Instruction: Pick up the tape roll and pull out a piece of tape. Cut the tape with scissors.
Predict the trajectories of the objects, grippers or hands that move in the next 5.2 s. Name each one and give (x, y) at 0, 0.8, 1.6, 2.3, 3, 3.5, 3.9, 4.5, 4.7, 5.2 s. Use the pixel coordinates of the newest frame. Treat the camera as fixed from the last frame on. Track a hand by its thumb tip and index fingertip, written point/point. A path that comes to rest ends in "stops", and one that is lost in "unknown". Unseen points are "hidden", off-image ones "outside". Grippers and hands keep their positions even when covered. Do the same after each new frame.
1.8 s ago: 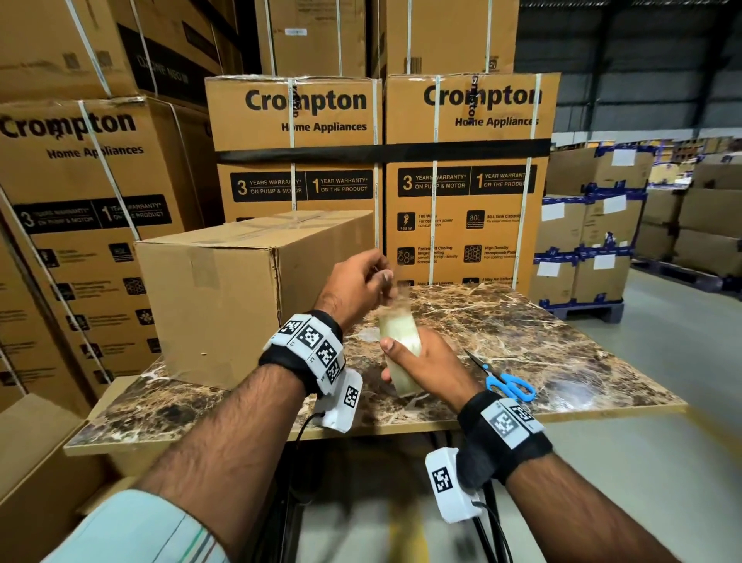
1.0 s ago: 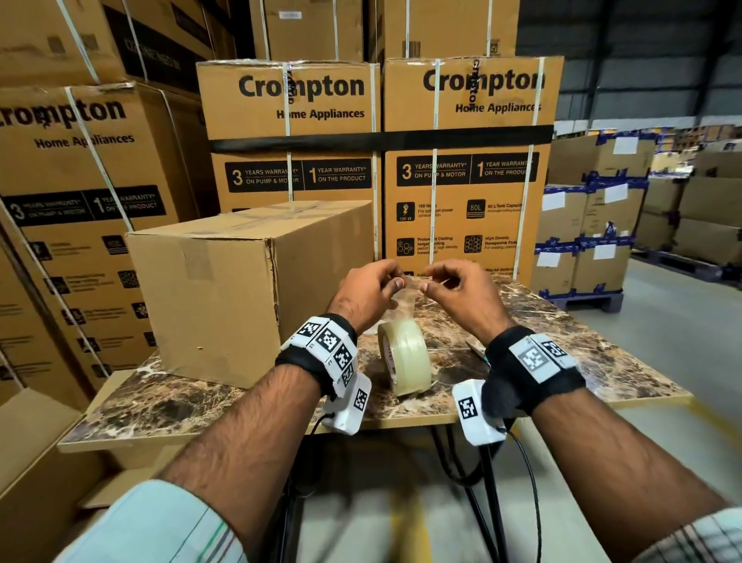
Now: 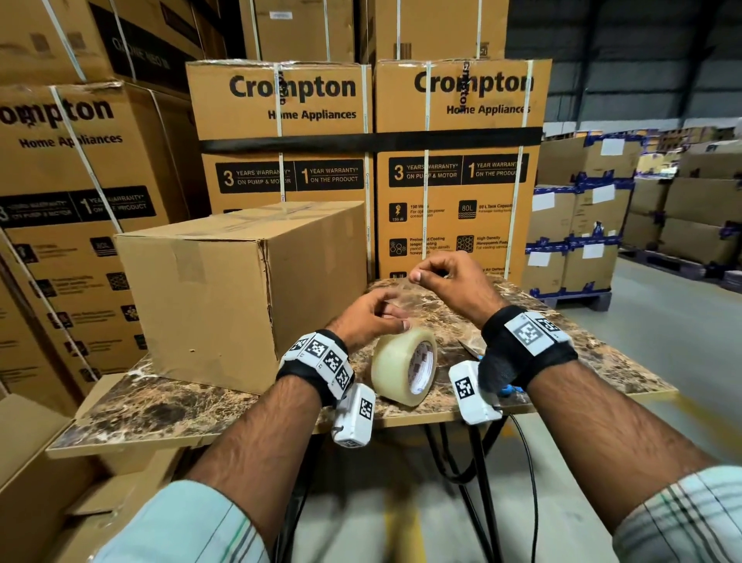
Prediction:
clear tape roll: (405, 366) (412, 358) (390, 307) (415, 353) (420, 348) (427, 355) stops
blue-handled scissors: (493, 374) (493, 374) (493, 374) (493, 374) (493, 374) (493, 374) (511, 379) (517, 338) (527, 325) (565, 315)
left hand: (407, 329)/(411, 298) (416, 315)/(413, 320) (379, 258)/(382, 262) (390, 225)/(394, 227) (406, 217)/(411, 218) (424, 231)/(428, 221) (432, 236)/(436, 224) (429, 231)/(437, 223) (418, 222)/(429, 219) (413, 220)/(428, 219)
right hand: (412, 272)/(410, 279) (425, 281)/(423, 268) (385, 337)/(386, 308) (401, 317)/(402, 345) (404, 334)/(405, 335) (447, 319)/(446, 353) (494, 372)/(498, 370) (498, 345)/(490, 328) (498, 326)/(484, 306) (513, 314)/(498, 305)

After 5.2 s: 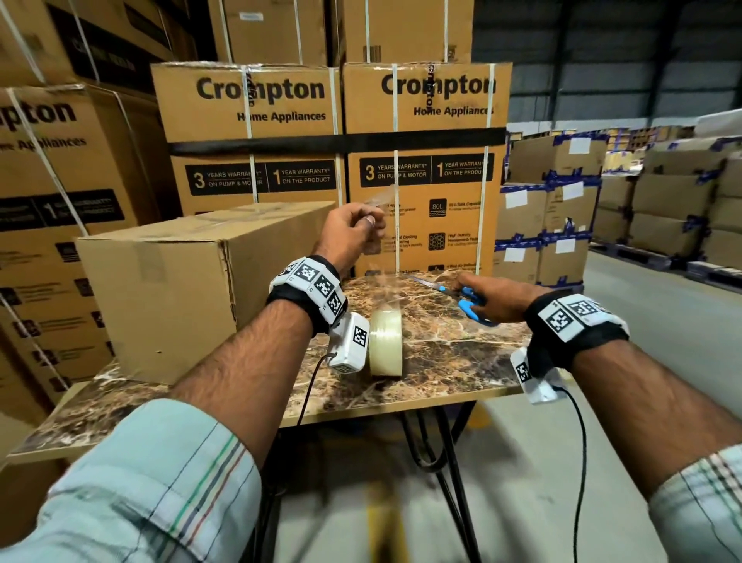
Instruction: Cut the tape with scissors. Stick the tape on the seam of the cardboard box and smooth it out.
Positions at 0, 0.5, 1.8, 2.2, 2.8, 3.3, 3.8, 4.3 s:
blue-handled scissors: (458, 297) (467, 313) (426, 303) (428, 302) (425, 301) (430, 307) (442, 301) (441, 360)
strip of clear tape: hidden hidden hidden hidden (389, 237) (347, 239) (367, 274) (359, 279)
left hand: (370, 218)/(383, 217) (377, 215)/(387, 216) (381, 216)/(391, 217) (379, 213)/(391, 214) (374, 216)/(385, 217) (364, 283)/(329, 237) (393, 309)/(346, 273) (390, 307)/(347, 275)
right hand: (468, 305)/(455, 297) (466, 329)/(455, 309) (426, 316)/(417, 301) (431, 312)/(417, 302) (432, 311)/(419, 303) (431, 313)/(424, 309) (443, 310)/(444, 305) (444, 369)/(459, 360)

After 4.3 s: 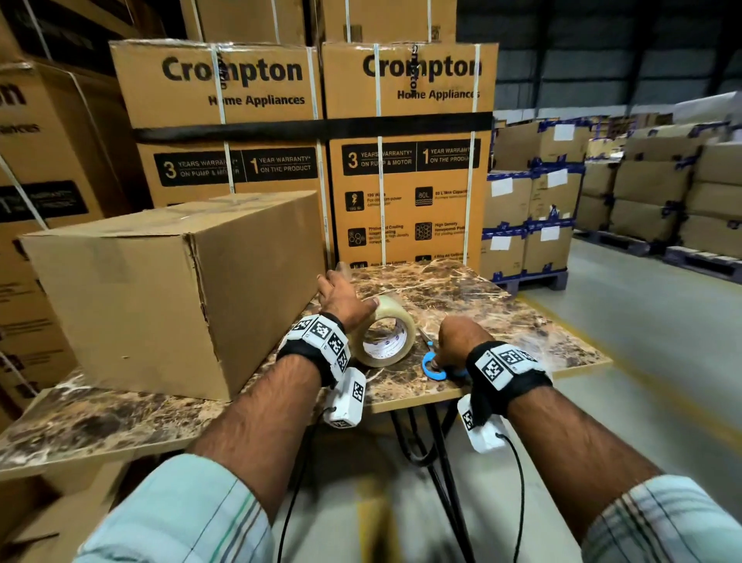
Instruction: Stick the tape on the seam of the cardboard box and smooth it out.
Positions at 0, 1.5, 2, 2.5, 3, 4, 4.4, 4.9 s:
clear tape roll: (383, 333) hidden (417, 352) stops
blue-handled scissors: (431, 358) hidden (456, 369) stops
strip of clear tape: (343, 273) (319, 263) (226, 275) (201, 273) (208, 294) (210, 302) (207, 306) (200, 310)
left hand: (376, 302)/(330, 269) (300, 231)/(313, 235) (195, 212)/(213, 218) (175, 208)/(190, 227) (174, 225)/(181, 231) (167, 225)/(167, 209) (160, 232)/(158, 234) (174, 230)/(173, 230)
right hand: (434, 365)/(449, 355) (317, 319)/(329, 299) (242, 303)/(245, 309) (227, 329)/(226, 332) (230, 364)/(228, 365) (244, 361)/(242, 366) (238, 360)/(236, 363) (231, 372)/(228, 371)

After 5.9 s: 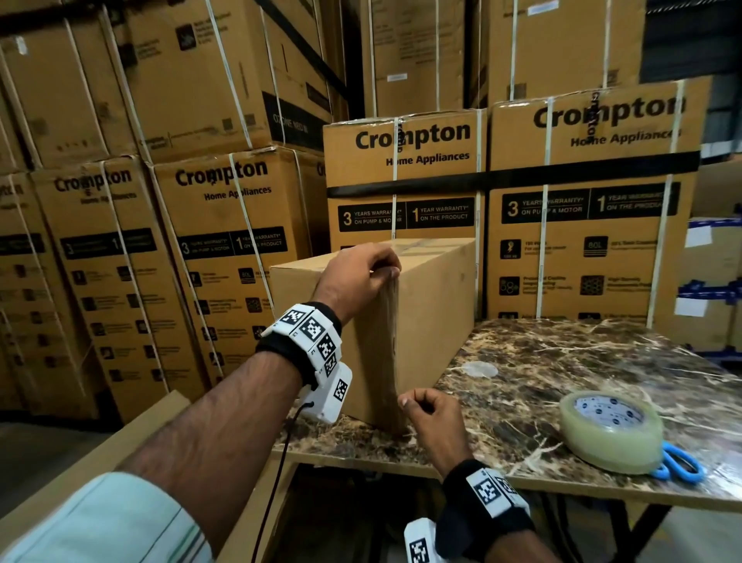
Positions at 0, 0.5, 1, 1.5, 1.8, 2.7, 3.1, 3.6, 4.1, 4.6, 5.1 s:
left hand: (394, 266)/(402, 265) (393, 268)/(400, 265) (397, 265)/(399, 264) (390, 264)/(398, 256) (391, 261)/(394, 256) (398, 281)/(407, 268) (386, 271)/(398, 242) (381, 281)/(396, 274) (383, 284)/(394, 271) (380, 279)/(392, 267) (369, 275)/(391, 268)
right hand: (402, 395)/(401, 406) (402, 394)/(400, 406) (401, 393)/(403, 401) (398, 392)/(401, 401) (399, 394)/(401, 402) (398, 393)/(401, 398) (399, 392)/(402, 400) (399, 391)/(401, 398) (398, 391)/(399, 394) (394, 354)/(409, 341) (394, 262)/(412, 241)

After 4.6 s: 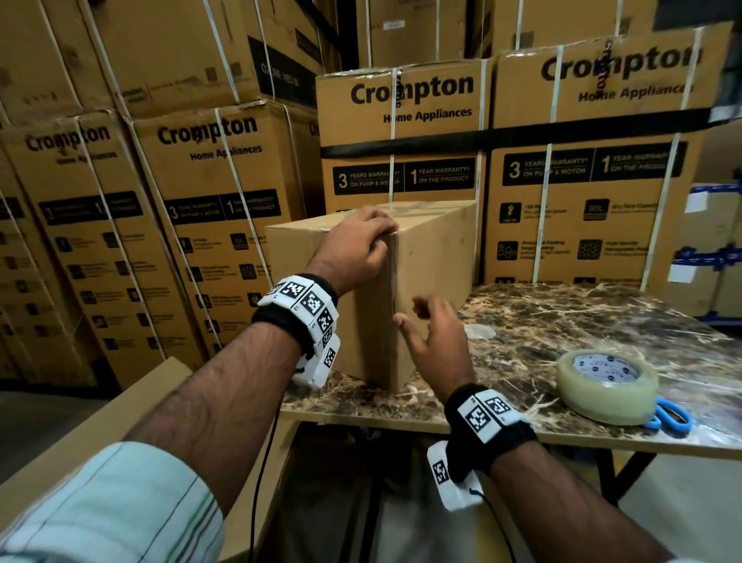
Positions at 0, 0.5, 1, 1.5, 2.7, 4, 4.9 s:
left hand: (383, 237)/(395, 224) (371, 233)/(394, 226) (367, 233)/(392, 226) (370, 237)/(394, 227) (370, 241)/(393, 226) (367, 234)/(393, 224) (388, 233)/(382, 225)
right hand: (397, 314)/(412, 301) (397, 219)/(416, 197) (385, 267)/(423, 210) (386, 306)/(417, 250) (406, 355)/(421, 328) (413, 245)/(390, 241) (404, 241)/(390, 223)

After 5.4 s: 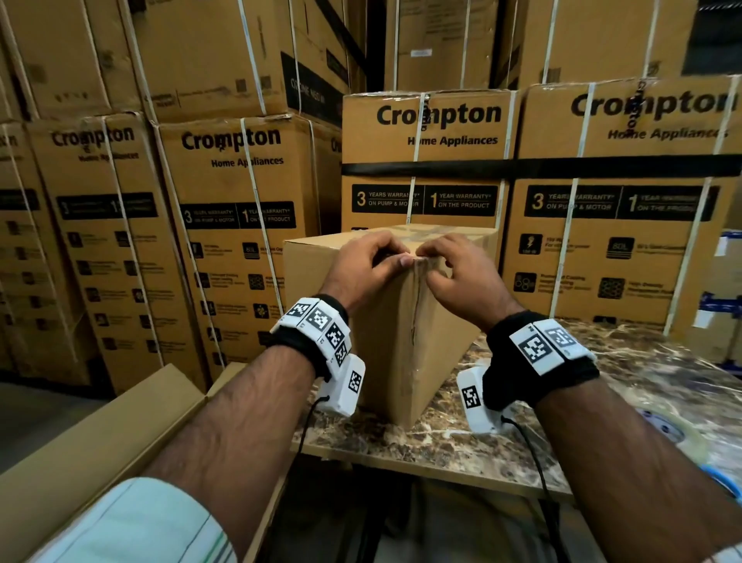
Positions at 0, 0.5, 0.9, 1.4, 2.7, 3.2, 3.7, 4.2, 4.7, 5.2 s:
left hand: (411, 257)/(407, 255) (398, 240)/(405, 251) (409, 267)/(413, 255) (410, 250)/(412, 252) (395, 314)/(398, 245) (408, 346)/(393, 245) (377, 310)/(391, 244) (380, 301)/(394, 243) (376, 297)/(392, 241) (385, 297)/(393, 242)
right hand: (425, 266)/(417, 250) (425, 264)/(418, 249) (425, 262)/(419, 248) (417, 256)/(418, 250) (423, 293)/(421, 250) (426, 310)/(430, 249) (424, 368)/(393, 361) (418, 378)/(387, 375) (432, 373)/(419, 360) (431, 344)/(417, 322)

